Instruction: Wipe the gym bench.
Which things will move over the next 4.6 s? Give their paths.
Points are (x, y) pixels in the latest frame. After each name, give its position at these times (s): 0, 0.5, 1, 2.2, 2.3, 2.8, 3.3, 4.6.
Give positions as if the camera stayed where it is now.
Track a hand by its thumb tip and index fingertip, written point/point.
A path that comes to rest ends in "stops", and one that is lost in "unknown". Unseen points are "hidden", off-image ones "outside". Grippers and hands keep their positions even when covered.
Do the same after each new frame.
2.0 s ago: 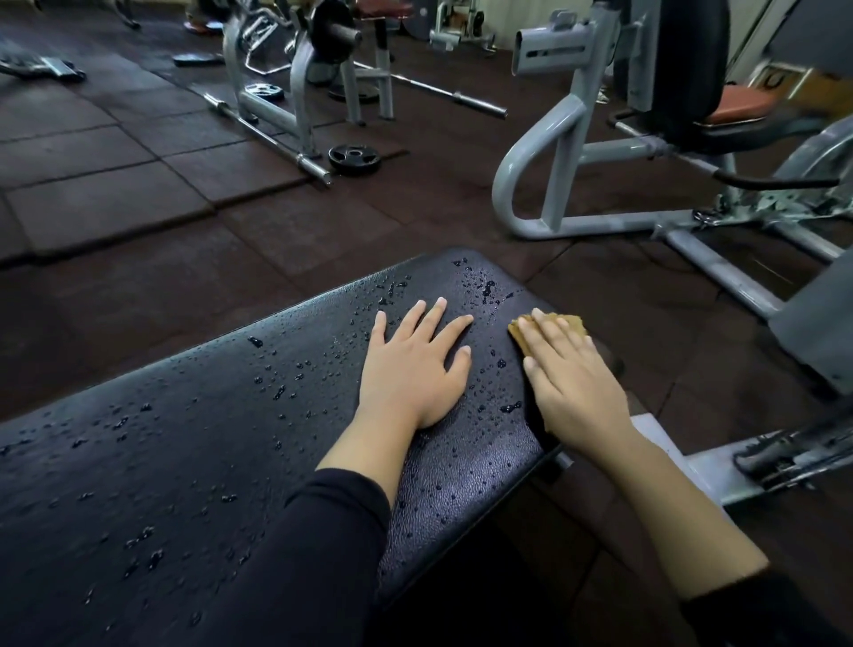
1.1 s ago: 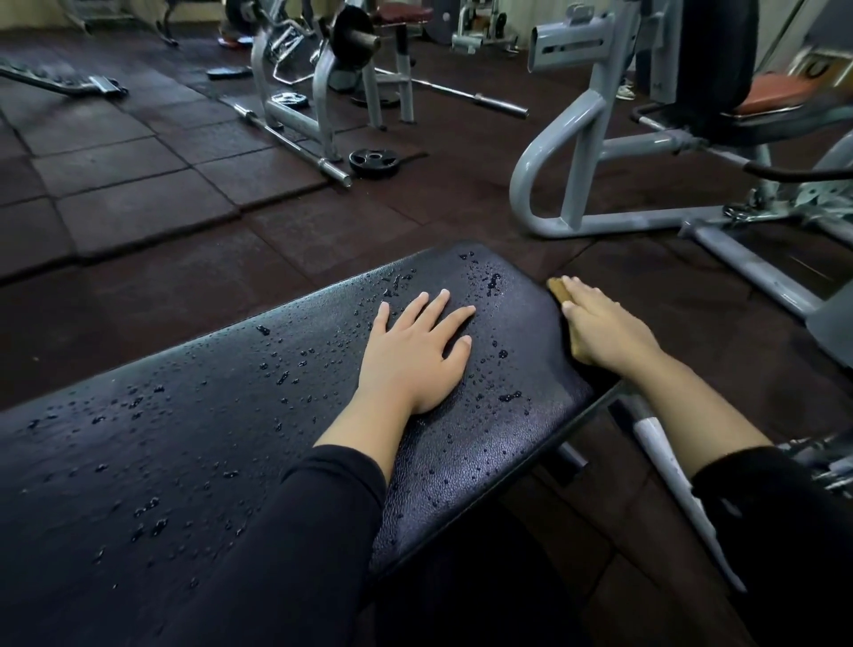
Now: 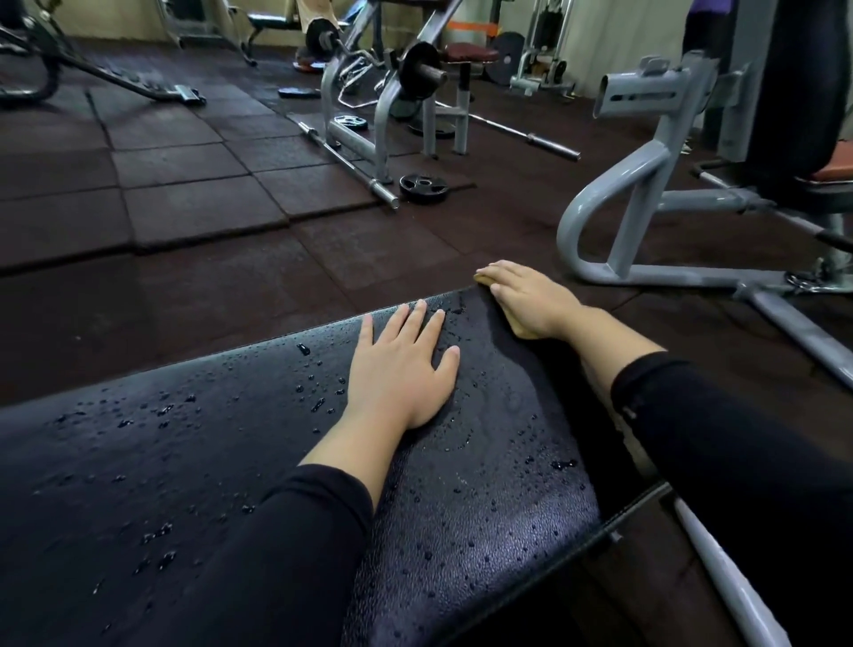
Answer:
yellow cleaning cloth: (507, 304) (496, 329) (551, 341) (581, 434) (574, 432) (536, 510) (514, 528) (499, 373)
left hand: (453, 340)/(438, 299) (453, 341)/(438, 299) (453, 340)/(438, 299) (435, 413)/(428, 362) (433, 414)/(428, 363) (420, 409)/(426, 364) (419, 407)/(425, 363) (361, 372)/(350, 327)
right hand: (498, 292)/(485, 279) (474, 312)/(461, 286) (527, 333)/(514, 301) (566, 433)/(572, 369) (559, 422)/(563, 367) (546, 536)/(510, 479) (521, 561)/(485, 501) (489, 354)/(475, 317)

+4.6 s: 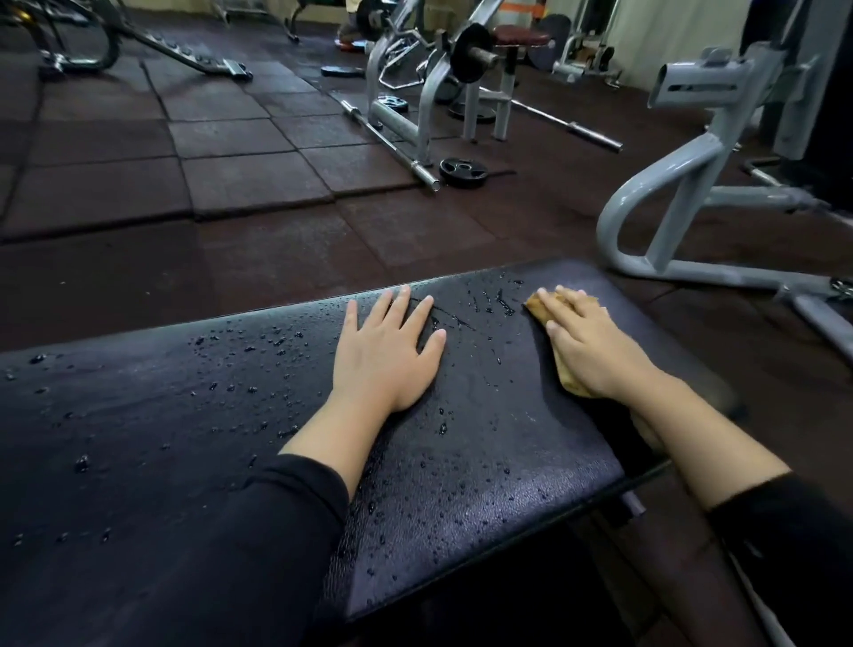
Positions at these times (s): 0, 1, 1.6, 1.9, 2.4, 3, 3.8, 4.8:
yellow cleaning cloth: (557, 339) (461, 321) (443, 318) (482, 333) (479, 330) (384, 363) (391, 320) (309, 465)
left hand: (441, 325)/(428, 288) (422, 320)/(408, 281) (417, 317)/(401, 281) (407, 326)/(388, 288) (251, 350)/(242, 309) (248, 352)/(239, 309) (241, 346)/(237, 306) (239, 347)/(237, 310)
right hand: (551, 320)/(538, 287) (447, 305)/(437, 278) (426, 303)/(418, 274) (469, 319)/(448, 290) (461, 317)/(444, 284) (373, 366)/(337, 332) (381, 310)/(352, 281) (288, 492)/(269, 427)

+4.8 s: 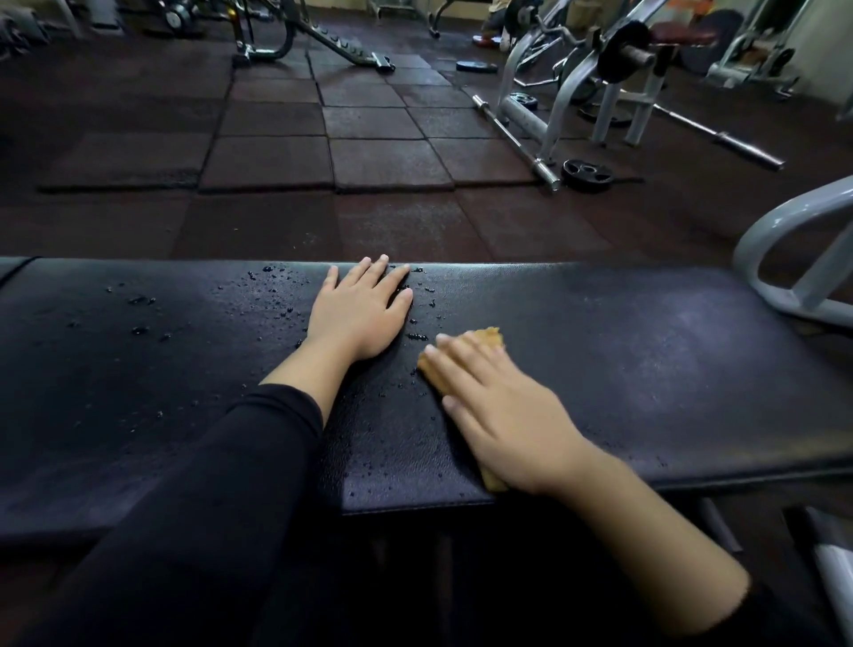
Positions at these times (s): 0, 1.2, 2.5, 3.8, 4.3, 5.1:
yellow cleaning cloth: (461, 382) (473, 443) (328, 379) (341, 319) (413, 314) (330, 399)
left hand: (406, 286)/(404, 258) (405, 286)/(405, 259) (214, 376)/(215, 324) (216, 374)/(219, 322) (221, 374)/(220, 324) (177, 375)/(183, 345)
right hand: (448, 395)/(430, 348) (478, 490)/(437, 442) (311, 388)/(274, 356) (313, 310)/(289, 278) (408, 310)/(383, 279) (329, 414)/(296, 383)

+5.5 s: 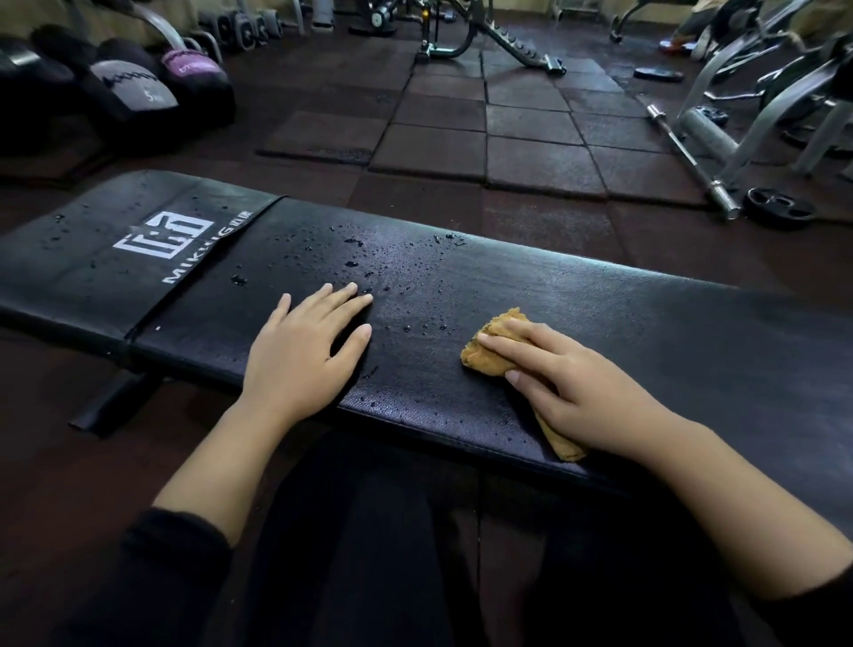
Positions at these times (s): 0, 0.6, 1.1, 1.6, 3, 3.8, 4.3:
yellow cleaning cloth: (509, 363) (515, 369) (491, 376) (410, 334) (413, 258) (362, 300) (305, 343)
left hand: (366, 325)/(369, 293) (353, 322)/(368, 291) (353, 322)/(366, 292) (276, 296)/(278, 264) (273, 297)/(279, 266) (275, 296)/(277, 264) (261, 294)/(275, 265)
right hand: (509, 372)/(478, 331) (516, 380)/(476, 349) (497, 396)/(452, 371) (408, 361)/(371, 326) (405, 264)/(384, 234) (354, 321)/(326, 293) (300, 375)/(267, 344)

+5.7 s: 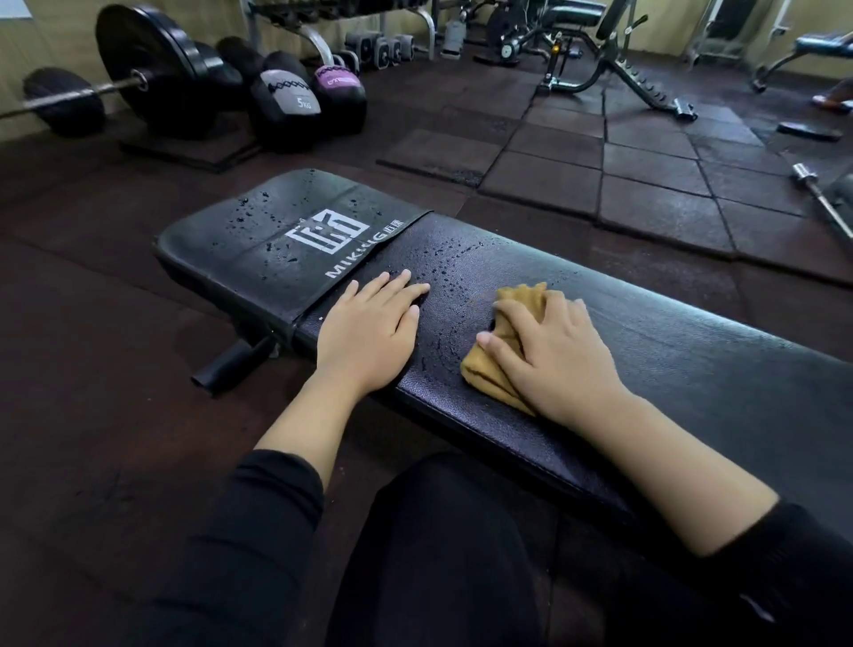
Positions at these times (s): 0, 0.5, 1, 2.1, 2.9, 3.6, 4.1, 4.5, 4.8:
yellow cleaning cloth: (504, 352) (508, 322) (459, 289) (510, 263) (476, 271) (468, 266) (458, 255) (464, 243) (418, 265)
left hand: (412, 301)/(424, 276) (414, 303)/(426, 277) (378, 270)/(376, 238) (370, 267)/(375, 237) (363, 269)/(374, 242) (346, 247)/(365, 229) (343, 243)/(362, 222) stops
right hand: (487, 336)/(498, 310) (458, 336)/(500, 280) (424, 310)/(431, 266) (477, 280)/(490, 246) (442, 261)/(447, 234) (454, 266)/(467, 225) (451, 254)/(460, 222) (454, 223)/(465, 202) (411, 264)/(400, 239)

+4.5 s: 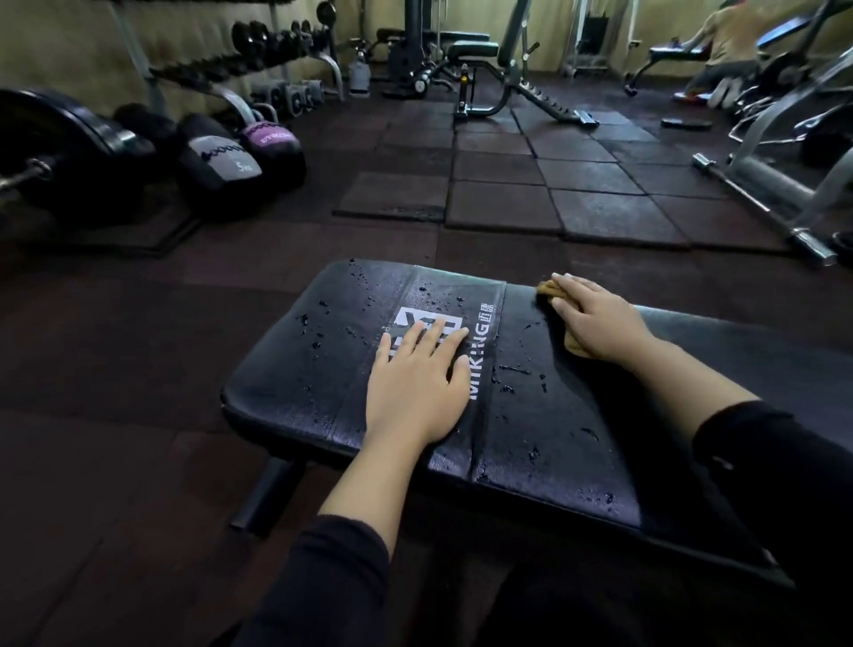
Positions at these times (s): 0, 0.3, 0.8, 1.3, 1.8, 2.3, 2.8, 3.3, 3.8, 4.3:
yellow cleaning cloth: (565, 315) (557, 360) (561, 364) (553, 404) (533, 400) (522, 421) (521, 425) (561, 458) (558, 515) (454, 343)
left hand: (463, 351)/(463, 318) (460, 352)/(460, 319) (460, 352)/(464, 321) (462, 353)/(465, 328) (457, 399)/(459, 356) (455, 400)/(457, 358) (452, 400)/(456, 358) (449, 397)/(456, 358) (450, 389)/(456, 355) (389, 352)/(389, 320)
right hand: (555, 298)/(551, 271) (550, 360)/(521, 332) (553, 365)/(522, 337) (542, 403)/(509, 368) (519, 392)/(498, 352) (513, 419)/(487, 380) (508, 423)/(483, 384) (554, 474)/(521, 422) (578, 522)/(524, 489) (438, 328)/(423, 300)

